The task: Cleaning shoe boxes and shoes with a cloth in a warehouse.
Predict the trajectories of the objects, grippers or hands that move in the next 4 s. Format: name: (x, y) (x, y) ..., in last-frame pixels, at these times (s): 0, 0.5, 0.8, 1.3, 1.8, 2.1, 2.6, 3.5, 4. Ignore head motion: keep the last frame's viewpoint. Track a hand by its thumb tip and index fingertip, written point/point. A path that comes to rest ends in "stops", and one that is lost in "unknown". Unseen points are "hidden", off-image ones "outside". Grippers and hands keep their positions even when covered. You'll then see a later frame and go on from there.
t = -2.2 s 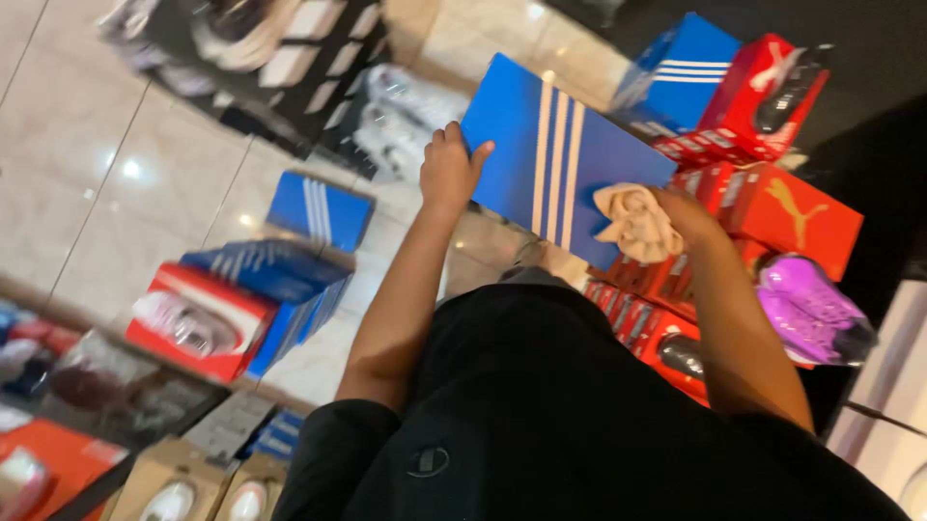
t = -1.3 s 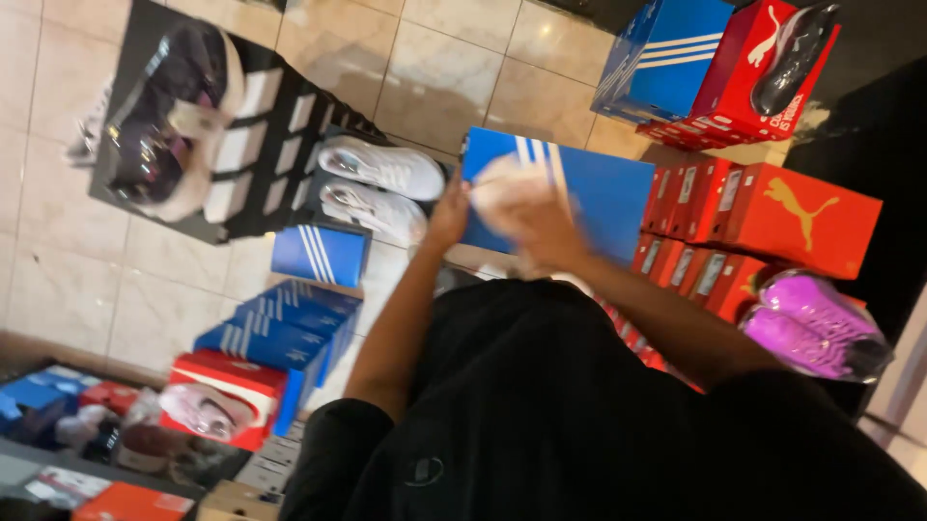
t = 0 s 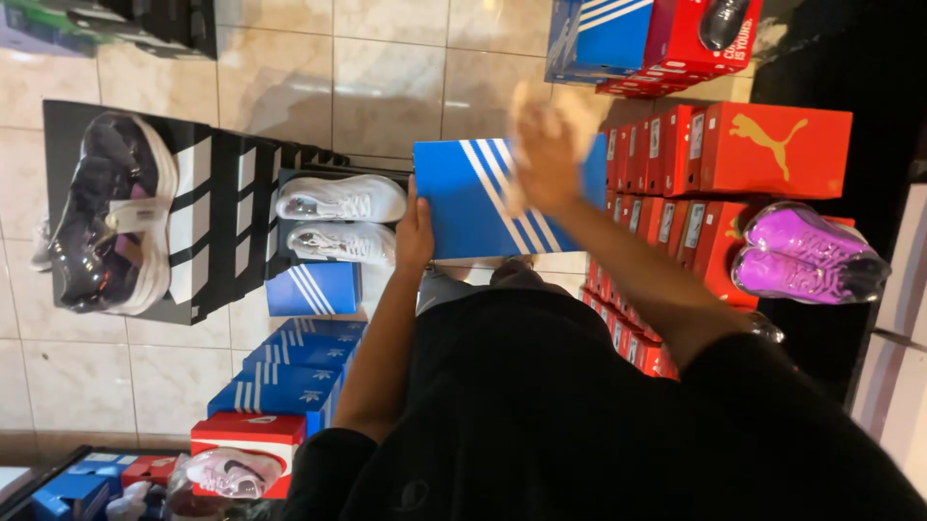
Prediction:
blue Adidas shoe box: (504, 195) (504, 201) (507, 187) (509, 187) (539, 167) (535, 175) (535, 185) (533, 194) (514, 195)
pale peach cloth: (539, 123) (555, 137) (574, 163) (598, 209) (500, 224) (555, 221) (456, 280) (452, 166) (448, 142)
left hand: (421, 197)/(411, 173) (426, 200)/(413, 177) (428, 189)/(415, 168) (426, 186)/(412, 165) (451, 181)/(436, 156) (450, 184)/(435, 162) (454, 181)/(437, 159) (450, 213)/(419, 175) (447, 156)/(421, 143)
right hand: (508, 170)/(507, 134) (518, 203)/(521, 153) (571, 197)/(561, 160) (585, 199)/(589, 190) (515, 219)/(507, 229) (568, 207)/(560, 215) (462, 279)/(458, 263) (450, 206)/(452, 165) (527, 195)/(547, 154)

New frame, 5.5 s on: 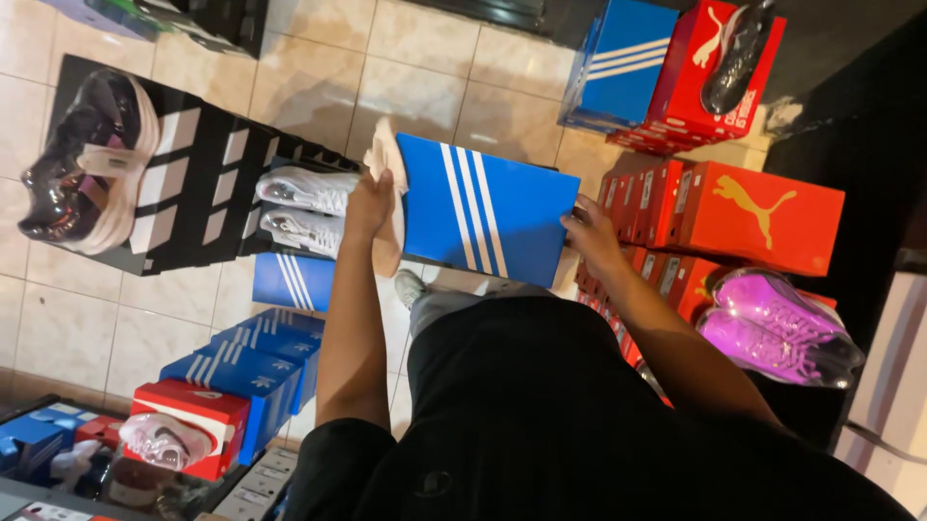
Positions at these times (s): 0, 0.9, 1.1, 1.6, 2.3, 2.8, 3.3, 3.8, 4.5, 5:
blue Adidas shoe box: (482, 208) (492, 139) (475, 128) (476, 120) (485, 119) (476, 128) (476, 122) (484, 134) (487, 198) (521, 191)
pale peach cloth: (387, 188) (457, 65) (534, 78) (548, 79) (541, 56) (560, 76) (528, 63) (468, 71) (405, 235) (403, 247)
left hand: (388, 171)/(377, 182) (498, 82)/(477, 58) (575, 95)/(588, 69) (567, 97)/(566, 68) (542, 70)/(557, 49) (569, 102)/(580, 78) (547, 69)/(544, 48) (447, 69)/(453, 47) (405, 198)/(401, 197) (391, 208)/(408, 199)
right hand: (558, 213)/(574, 190) (569, 128)/(591, 100) (565, 123)/(583, 94) (565, 121)/(586, 90) (568, 114)/(587, 87) (561, 130)/(581, 89) (554, 136)/(574, 102) (562, 150)/(584, 120) (535, 201)/(572, 187) (605, 208)/(602, 208)

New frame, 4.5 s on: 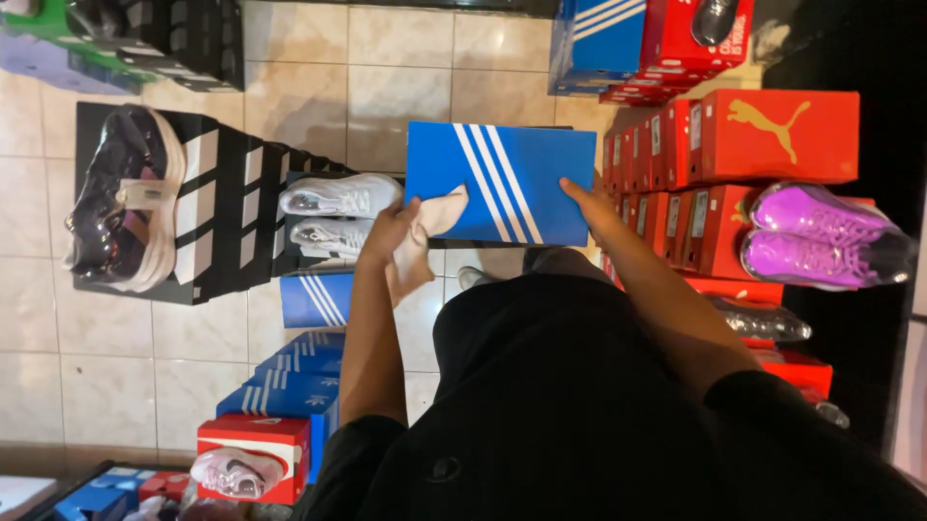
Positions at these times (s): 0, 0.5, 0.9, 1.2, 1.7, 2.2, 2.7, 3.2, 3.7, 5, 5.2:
blue Adidas shoe box: (500, 184) (534, 171) (601, 177) (546, 180) (460, 127) (561, 25) outside (622, 5) (640, 6) (542, 19) (542, 19)
pale peach cloth: (423, 234) (425, 244) (415, 267) (425, 276) (367, 323) (476, 220) (570, 50) (569, 80) (583, 68) (440, 287) (430, 310)
left hand: (418, 196)/(413, 198) (408, 206)/(423, 195) (426, 218)/(414, 159) (426, 185)/(402, 167) (299, 250)/(336, 200) (465, 145)/(447, 133) outside (597, 40)/(583, 32) (610, 20)/(589, 19) (419, 302)/(419, 298) (402, 350)/(400, 348)
right hand: (551, 177)/(585, 158) (621, 176)/(618, 178) (690, 154)/(671, 148) (622, 132)/(619, 113) (729, 58)/(720, 0) (580, 121)/(604, 67) (684, 2)/(655, 11) (643, 38)/(626, 47) (661, 26)/(638, 34) (446, 287)/(439, 279) (433, 308)/(428, 303)

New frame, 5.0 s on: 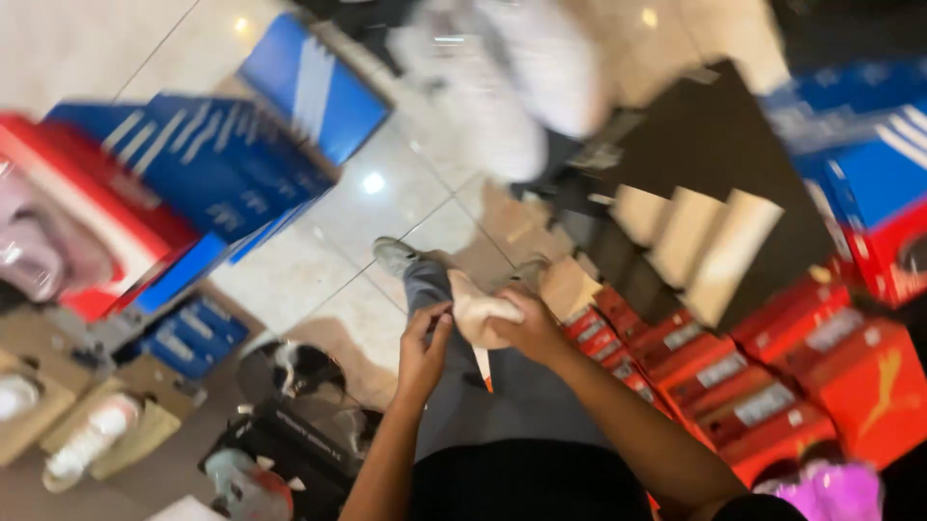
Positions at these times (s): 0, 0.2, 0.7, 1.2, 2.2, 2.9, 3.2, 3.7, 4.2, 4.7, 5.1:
blue Adidas shoe box: (314, 90) (314, 90) (314, 90) (345, 230) (378, 246) (449, 224) (629, 188) (793, 189) (806, 186) (819, 193) (824, 200)
pale peach cloth: (479, 311) (432, 287) (374, 254) (375, 271) (398, 222) (575, 287) (776, 357) (903, 340) (871, 142) outside outside
left hand: (444, 314)/(448, 305) (368, 310)/(367, 302) (373, 306)/(372, 305) (342, 274)/(344, 298) (370, 291)/(376, 289) (317, 327)/(320, 299) (565, 265)/(511, 219) (841, 129)/(786, 101) (864, 104)/(853, 60) (898, 138)/(857, 54) (918, 135)/(877, 57)
right hand: (487, 319)/(488, 301) (438, 290)/(437, 278) (371, 251)/(364, 228) (371, 264)/(368, 257) (396, 213)/(389, 196) (586, 287)/(588, 210) (809, 362)/(860, 283) outside (812, 179)/(855, 134) outside outside

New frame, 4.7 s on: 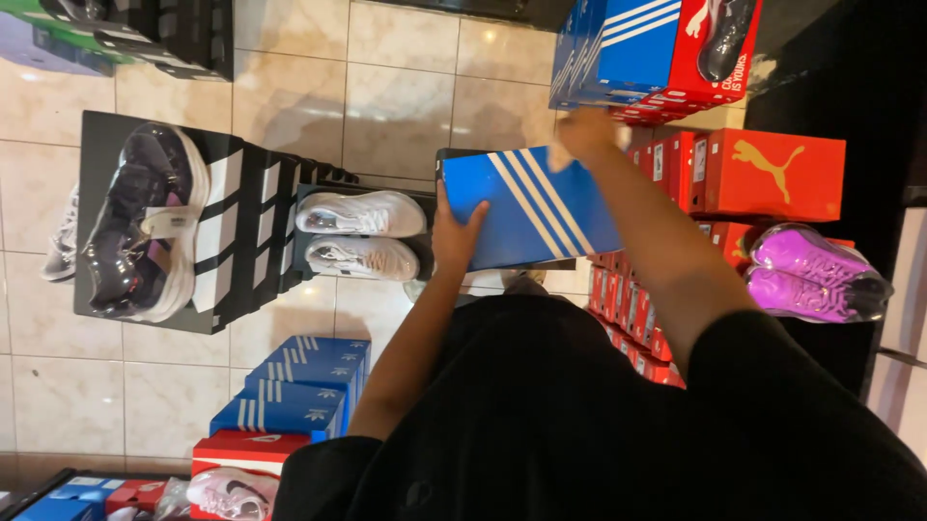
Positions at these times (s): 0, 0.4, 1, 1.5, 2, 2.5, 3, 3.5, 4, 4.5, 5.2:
blue Adidas shoe box: (530, 205) (538, 205) (541, 200) (539, 192) (532, 190) (529, 190) (544, 189) (550, 175) (550, 187) (566, 215) (561, 210)
pale peach cloth: (582, 140) (494, 161) (497, 209) (495, 196) (548, 205) (611, 166) (621, 238) (637, 221) (513, 292) (462, 237) (480, 271)
left hand: (484, 202)/(436, 180) (483, 200)/(439, 180) (454, 194)/(440, 175) (452, 194)/(436, 175) (450, 187)/(433, 169) (446, 190)/(428, 174) (461, 190)/(443, 171) (470, 186)/(447, 168) (465, 207)/(444, 185) (456, 236)/(448, 217) (465, 261)/(478, 266)
right hand: (560, 133)/(568, 134) (469, 150)/(473, 155) (484, 246)/(472, 217) (482, 232)/(464, 208) (527, 213)/(519, 191) (614, 137)/(611, 131) (631, 232)/(609, 234) (633, 224)/(631, 215) (509, 254)/(499, 265) (609, 212)/(669, 165) (600, 213)/(660, 170)

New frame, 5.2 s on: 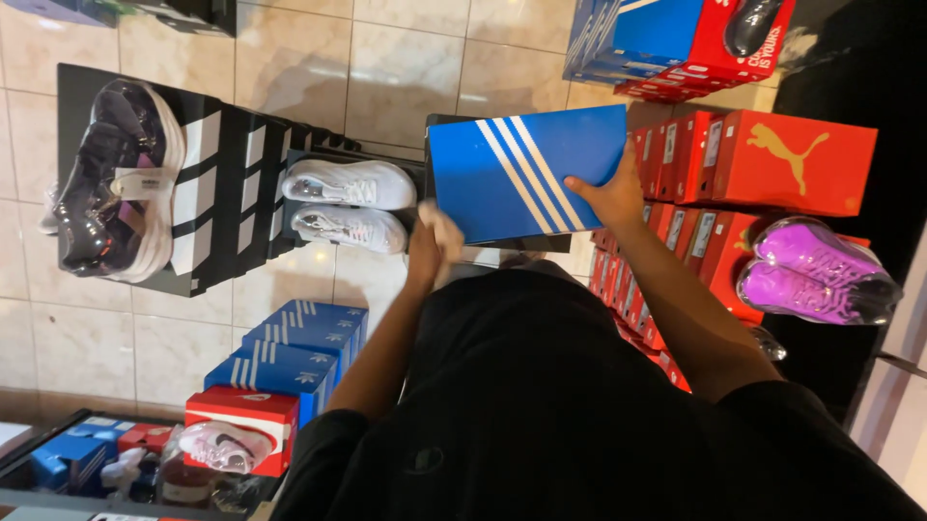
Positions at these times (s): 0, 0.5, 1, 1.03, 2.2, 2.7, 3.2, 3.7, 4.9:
blue Adidas shoe box: (527, 172) (520, 182) (520, 232) (527, 232) (538, 233) (537, 237) (526, 242) (532, 235) (531, 172)
pale peach cloth: (442, 232) (421, 161) (396, 252) (404, 253) (502, 309) (519, 291) (503, 310) (491, 276) (628, 253)
left hand: (426, 219)/(442, 227) (411, 146)/(405, 143) (396, 235)/(411, 230) (396, 235)/(408, 218) (441, 291)/(439, 276) (444, 286)/(442, 274) (430, 285)/(430, 275) (433, 285)/(434, 275) (450, 164)/(429, 166)
right hand: (565, 176)/(630, 135) (569, 182)/(614, 147) (673, 231)/(637, 222) (668, 239)/(637, 231) (492, 342)/(474, 314) (495, 322)/(487, 309) (465, 339)/(458, 322) (447, 303)/(449, 294) (626, 217)/(624, 211)

